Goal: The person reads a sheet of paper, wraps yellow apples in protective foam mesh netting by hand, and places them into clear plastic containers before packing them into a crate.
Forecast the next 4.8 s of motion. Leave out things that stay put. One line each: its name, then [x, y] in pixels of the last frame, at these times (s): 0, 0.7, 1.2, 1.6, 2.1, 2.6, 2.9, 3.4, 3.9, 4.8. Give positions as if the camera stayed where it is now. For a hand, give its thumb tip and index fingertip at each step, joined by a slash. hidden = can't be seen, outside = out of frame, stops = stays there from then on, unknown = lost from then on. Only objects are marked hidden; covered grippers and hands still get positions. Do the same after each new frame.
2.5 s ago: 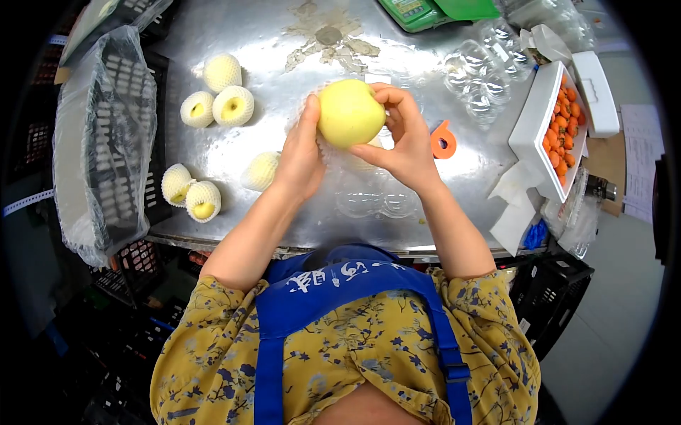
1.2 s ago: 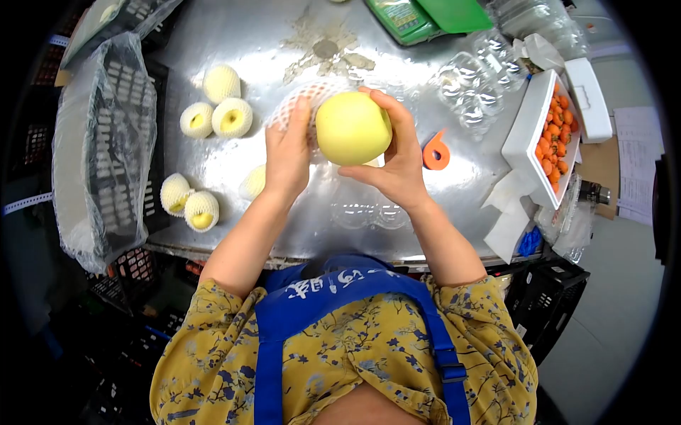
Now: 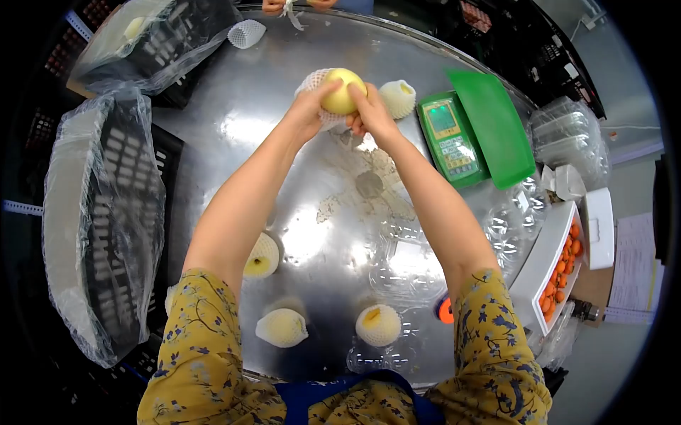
yellow apple: [342, 91] [325, 83] [327, 87] [328, 91] [322, 91] [337, 83] [335, 84] [322, 84] [345, 119] [357, 405]
white foam net sleeve: [316, 90] [309, 84] [306, 80] [306, 85] [300, 95] [307, 94] [307, 94] [305, 96] [320, 82] [379, 376]
left hand: [332, 75]/[343, 81] [296, 63]/[325, 67] [300, 67]/[319, 68] [307, 66]/[324, 72] [301, 68]/[314, 75] [277, 73]/[315, 74] [278, 74]/[316, 76] [278, 73]/[314, 75] [338, 117]/[346, 94] outside/[362, 370]
right hand: [349, 88]/[350, 92] [323, 94]/[331, 68] [339, 74]/[326, 79] [346, 76]/[321, 91] [338, 68]/[324, 84] [345, 73]/[328, 86] [343, 73]/[327, 86] [334, 77]/[327, 76] [382, 119]/[354, 120] [422, 346]/[391, 334]

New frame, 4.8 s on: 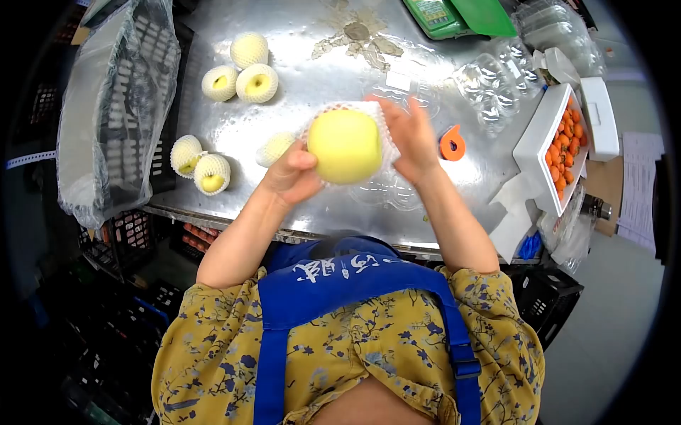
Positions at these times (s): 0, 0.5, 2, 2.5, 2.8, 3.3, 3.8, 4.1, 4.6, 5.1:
yellow apple: [345, 146] [349, 173] [368, 204] [370, 190] [370, 188] [361, 192] [354, 194] [341, 197] [262, 194] [258, 197]
white foam net sleeve: [367, 119] [361, 137] [371, 204] [372, 190] [371, 185] [362, 189] [355, 192] [342, 196] [262, 194] [258, 197]
left hand: [312, 152]/[348, 112] [343, 182]/[351, 138] [367, 179]/[371, 187] [378, 197]/[375, 158] [380, 199]/[374, 158] [367, 203]/[362, 159] [344, 185]/[350, 164] [346, 196]/[341, 169] [264, 210]/[259, 178] [272, 214]/[258, 175]
right hand: [408, 96]/[376, 90] [377, 149]/[374, 133] [369, 227]/[377, 170] [368, 223]/[388, 163] [377, 196]/[387, 160] [368, 201]/[375, 159] [356, 222]/[364, 165] [343, 223]/[346, 168] [352, 190]/[352, 152] [370, 56]/[377, 31]

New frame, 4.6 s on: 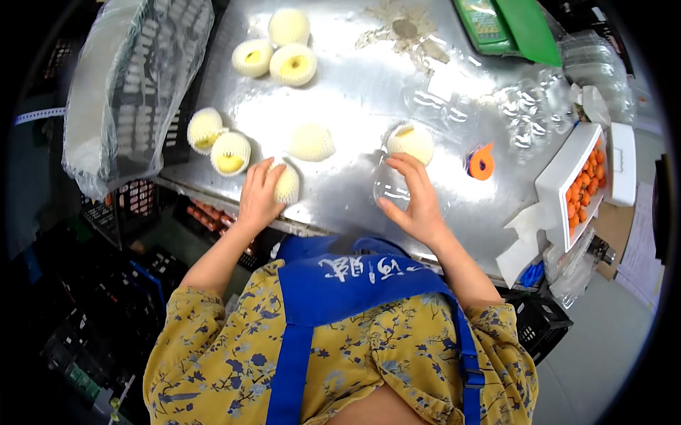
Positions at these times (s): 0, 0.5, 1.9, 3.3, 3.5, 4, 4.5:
yellow apple: hidden outside [391, 92] [432, 152] [426, 156] [451, 152] [436, 158]
white foam net sleeve: hidden outside [394, 82] [400, 130] [395, 134] [397, 138] [406, 135]
left hand: [282, 200]/[282, 167] [291, 207]/[282, 164] [391, 92]/[381, 67] [429, 168]/[427, 121] [419, 163]/[422, 126] [395, 119]/[415, 122] [440, 194]/[441, 141]
right hand: [384, 200]/[392, 162] [424, 61]/[435, 36] [433, 84]/[427, 77] [449, 155]/[450, 129] [463, 144]/[444, 130] [472, 182]/[462, 128] [471, 176]/[444, 129]

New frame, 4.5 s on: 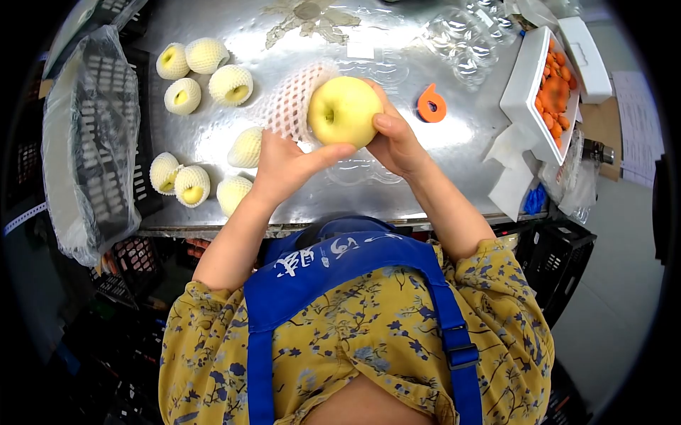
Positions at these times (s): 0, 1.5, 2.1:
yellow apple: [346, 113] [304, 127] [339, 119]
white foam net sleeve: [292, 103] [342, 153] [294, 108]
left hand: [349, 144]/[332, 93] [249, 118]/[311, 98] [297, 109]/[324, 100]
right hand: [375, 113]/[345, 81] [333, 157]/[342, 120] [378, 108]/[349, 104]

